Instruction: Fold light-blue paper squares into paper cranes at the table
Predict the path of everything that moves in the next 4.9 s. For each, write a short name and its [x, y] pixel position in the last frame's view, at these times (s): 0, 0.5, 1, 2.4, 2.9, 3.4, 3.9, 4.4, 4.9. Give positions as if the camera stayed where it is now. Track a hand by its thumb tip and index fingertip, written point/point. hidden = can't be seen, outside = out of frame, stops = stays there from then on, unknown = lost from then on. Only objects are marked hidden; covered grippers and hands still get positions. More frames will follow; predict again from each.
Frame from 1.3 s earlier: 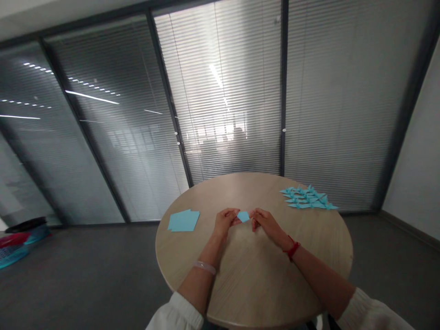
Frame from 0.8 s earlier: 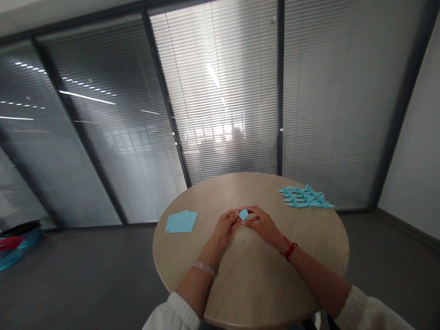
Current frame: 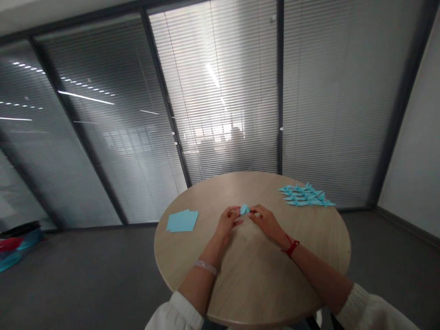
partly folded light-blue paper: [244, 210] [245, 212] [246, 215] [251, 215] [250, 214] [252, 212] [249, 212] [246, 221] [244, 221]
left hand: [241, 210]/[240, 209] [251, 217]/[243, 209] [246, 214]/[241, 207] [251, 224]/[245, 216] [249, 222]/[242, 215] [249, 221]/[243, 215] [249, 219]/[244, 212] [248, 217]/[242, 212] [244, 212]/[243, 213]

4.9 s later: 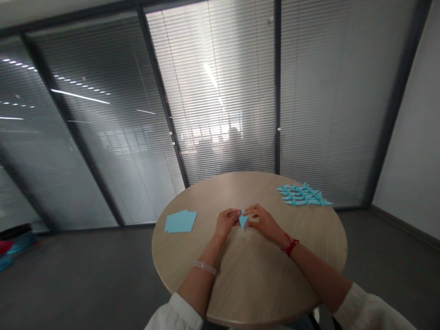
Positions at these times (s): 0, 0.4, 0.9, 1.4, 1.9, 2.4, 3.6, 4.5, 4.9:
partly folded light-blue paper: [243, 221] [243, 220] [245, 219] [249, 212] [248, 217] [246, 217] [247, 217] [247, 212] [243, 215]
left hand: [242, 212]/[241, 213] [243, 212]/[242, 214] [243, 213]/[243, 211] [247, 214]/[247, 215] [248, 216]/[246, 214] [247, 216]/[240, 206] [246, 214]/[240, 209] [247, 214]/[251, 211] [243, 211]/[244, 212]
right hand: [247, 223]/[243, 215] [246, 221]/[243, 216] [248, 214]/[248, 216] [251, 209]/[251, 214] [250, 211]/[250, 213] [247, 216]/[248, 219] [249, 213]/[249, 219] [248, 217]/[248, 217] [247, 222]/[243, 215]

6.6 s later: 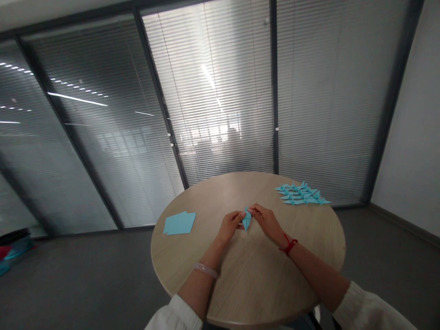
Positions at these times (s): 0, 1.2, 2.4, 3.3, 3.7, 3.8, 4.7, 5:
left hand: [246, 213]/[248, 217] [245, 214]/[245, 215] [251, 220]/[251, 218] [239, 210]/[241, 210] [236, 208]/[238, 209] [235, 208]/[238, 209] [240, 209]/[239, 208] [242, 213]/[241, 213]
right hand: [250, 210]/[247, 212] [246, 216]/[246, 219] [244, 224]/[243, 231] [244, 219]/[242, 223] [248, 213]/[248, 217] stops

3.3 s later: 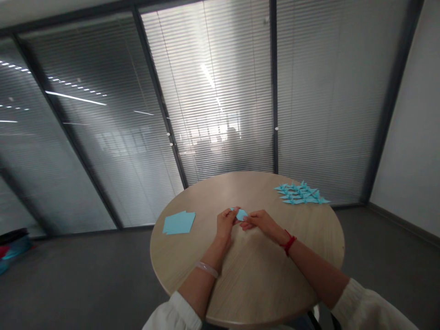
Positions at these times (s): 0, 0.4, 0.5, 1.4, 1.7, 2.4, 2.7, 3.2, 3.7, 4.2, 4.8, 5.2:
left hand: [239, 209]/[241, 209] [236, 207]/[237, 208] [235, 207]/[238, 208] [239, 208]/[238, 207] [242, 212]/[240, 212] [244, 215]/[242, 215] [243, 215]/[243, 214] [244, 216]/[243, 214] [243, 214]/[242, 212] [244, 216]/[244, 214] stops
right hand: [243, 218]/[242, 222] [247, 212]/[247, 216] [248, 211]/[248, 215] [250, 210]/[250, 217] [250, 211]/[250, 216] [244, 222]/[244, 220] [245, 220]/[244, 220] [245, 219]/[245, 219] [246, 218]/[245, 217] [246, 218]/[245, 219] [248, 215]/[247, 217] [249, 216]/[249, 217]

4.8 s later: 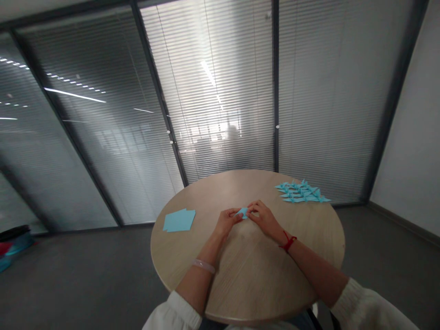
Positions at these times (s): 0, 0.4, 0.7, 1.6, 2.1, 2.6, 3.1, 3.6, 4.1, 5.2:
left hand: [245, 215]/[245, 211] [246, 215]/[246, 211] [248, 216]/[247, 210] [247, 217]/[243, 205] [244, 216]/[240, 203] [243, 216]/[240, 204] [245, 220]/[243, 206] [247, 218]/[243, 207] [246, 217]/[242, 208] [241, 211]/[241, 211]
right hand: [248, 213]/[247, 215] [249, 214]/[249, 215] [249, 214]/[250, 215] [248, 215]/[252, 206] [248, 213]/[252, 205] [248, 213]/[250, 206] [248, 213]/[245, 211] [247, 213]/[244, 213] [247, 212]/[243, 212] [248, 214]/[239, 214]

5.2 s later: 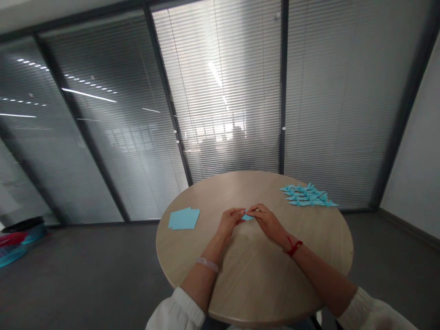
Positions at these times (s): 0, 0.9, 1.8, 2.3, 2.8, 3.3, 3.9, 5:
right hand: [253, 215]/[244, 215] [249, 219]/[250, 219] [250, 218]/[249, 222] [251, 216]/[251, 222] [251, 215]/[250, 220] [250, 217]/[249, 220] [251, 217]/[250, 221] [251, 217]/[246, 218]

